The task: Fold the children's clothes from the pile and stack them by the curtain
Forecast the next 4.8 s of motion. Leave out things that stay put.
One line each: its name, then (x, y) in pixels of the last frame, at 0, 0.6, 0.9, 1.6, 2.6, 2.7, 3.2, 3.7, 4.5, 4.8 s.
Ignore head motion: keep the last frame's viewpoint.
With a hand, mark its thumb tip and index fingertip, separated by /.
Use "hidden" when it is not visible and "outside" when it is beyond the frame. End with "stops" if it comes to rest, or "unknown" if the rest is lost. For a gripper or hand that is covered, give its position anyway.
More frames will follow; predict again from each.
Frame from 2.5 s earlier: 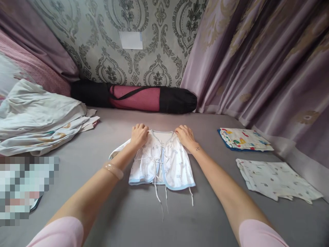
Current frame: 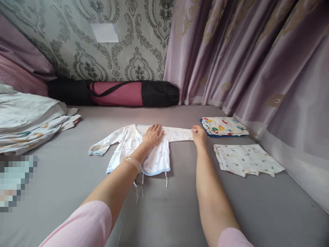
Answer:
left hand: (163, 132)/(161, 127) (164, 135)/(161, 127) (164, 135)/(161, 127) (166, 135)/(161, 127) (109, 141)/(101, 137) (108, 142)/(101, 141) (93, 135)/(100, 130) (89, 137)/(88, 138) (87, 134)/(89, 133) (90, 131)/(91, 131)
right hand: (193, 132)/(191, 126) (164, 130)/(165, 126) (164, 133)/(169, 129) (178, 132)/(183, 126) unknown

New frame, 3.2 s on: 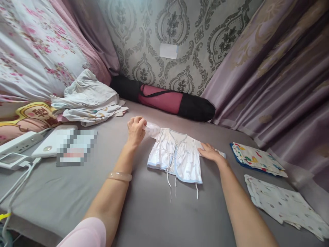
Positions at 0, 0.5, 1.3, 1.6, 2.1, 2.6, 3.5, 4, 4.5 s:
left hand: (141, 129)/(146, 126) (135, 129)/(131, 129) (133, 126)/(133, 125) (136, 124)/(136, 124) (133, 120)/(134, 120) (131, 123)/(132, 122) (135, 128)/(134, 124) (150, 146)/(151, 146) (171, 164)/(169, 161)
right hand: (199, 148)/(201, 143) (175, 132)/(172, 131) (172, 130)/(171, 128) (169, 129)/(166, 130) (160, 133)/(160, 131) (160, 133)/(160, 128) (160, 134)/(161, 128) (179, 142)/(176, 144) (174, 164)/(175, 160)

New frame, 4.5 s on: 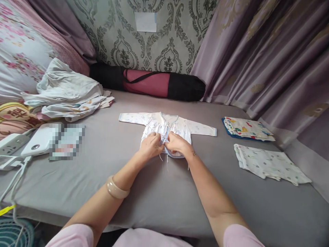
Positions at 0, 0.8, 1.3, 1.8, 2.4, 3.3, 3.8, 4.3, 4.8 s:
left hand: (163, 144)/(161, 142) (165, 139)/(165, 142) (168, 147)/(169, 151) (155, 141)/(152, 146) (148, 144)/(140, 147) (141, 147)/(137, 143) (155, 138)/(155, 141) (171, 127)/(168, 129) (172, 127)/(169, 127)
right hand: (166, 144)/(167, 141) (171, 137)/(169, 133) (168, 135)/(168, 131) (168, 137)/(165, 137) (185, 149)/(191, 155) (192, 151)/(190, 152) (179, 150)/(175, 151) stops

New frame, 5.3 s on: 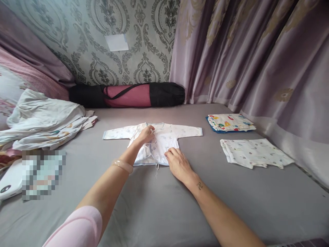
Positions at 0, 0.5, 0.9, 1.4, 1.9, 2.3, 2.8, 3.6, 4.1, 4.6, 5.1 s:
left hand: (152, 137)/(155, 130) (146, 140)/(148, 137) (148, 160)/(149, 157) (149, 160)/(153, 161) (154, 156)/(150, 161) (151, 156)/(150, 162) (150, 156)/(150, 161) (146, 157)/(148, 159) (153, 160)/(155, 152) (145, 154)/(148, 148) (130, 149)/(134, 145)
right hand: (169, 158)/(165, 158) (168, 157)/(163, 157) (156, 161)/(152, 158) (155, 159)/(151, 157) (156, 133)/(155, 137) (159, 133)/(154, 132) (159, 133)/(156, 131) (155, 131)/(156, 127) (159, 136)/(163, 129) (154, 144)/(159, 135) (142, 168)/(143, 157)

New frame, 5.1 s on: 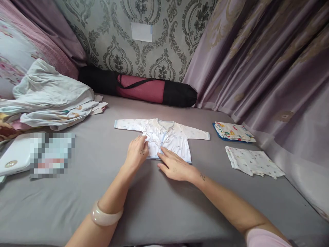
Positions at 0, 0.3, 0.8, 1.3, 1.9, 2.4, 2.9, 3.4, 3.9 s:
left hand: (145, 142)/(148, 139) (143, 142)/(145, 138) (138, 142)/(140, 140) (140, 146)/(138, 148) (138, 154)/(137, 148) (150, 147)/(153, 146) (167, 157)/(168, 157) (166, 158)/(167, 156) (166, 155)/(169, 153)
right hand: (158, 162)/(156, 151) (169, 126)/(174, 122) (152, 125)/(154, 119) (142, 134)/(145, 126) (141, 137)/(144, 130) (162, 142)/(166, 134) (175, 147)/(174, 138) (177, 173)/(172, 159) (214, 128)/(211, 126)

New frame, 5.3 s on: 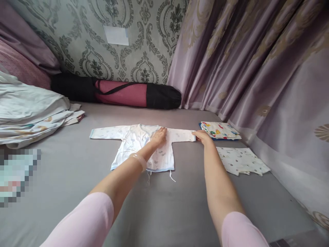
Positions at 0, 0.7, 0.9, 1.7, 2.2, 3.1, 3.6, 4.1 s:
left hand: (163, 136)/(168, 129) (168, 136)/(168, 131) (166, 135)/(167, 133) (138, 133)/(143, 125) (143, 132)/(145, 130) (146, 135)/(148, 131) (145, 135)/(146, 131) (143, 135)/(144, 128)
right hand: (192, 134)/(192, 133) (174, 116)/(176, 117) (167, 117)/(167, 118) (149, 126)/(147, 126) (148, 135)/(148, 129) (151, 134)/(156, 128) (162, 134)/(166, 128) (146, 136)/(146, 129)

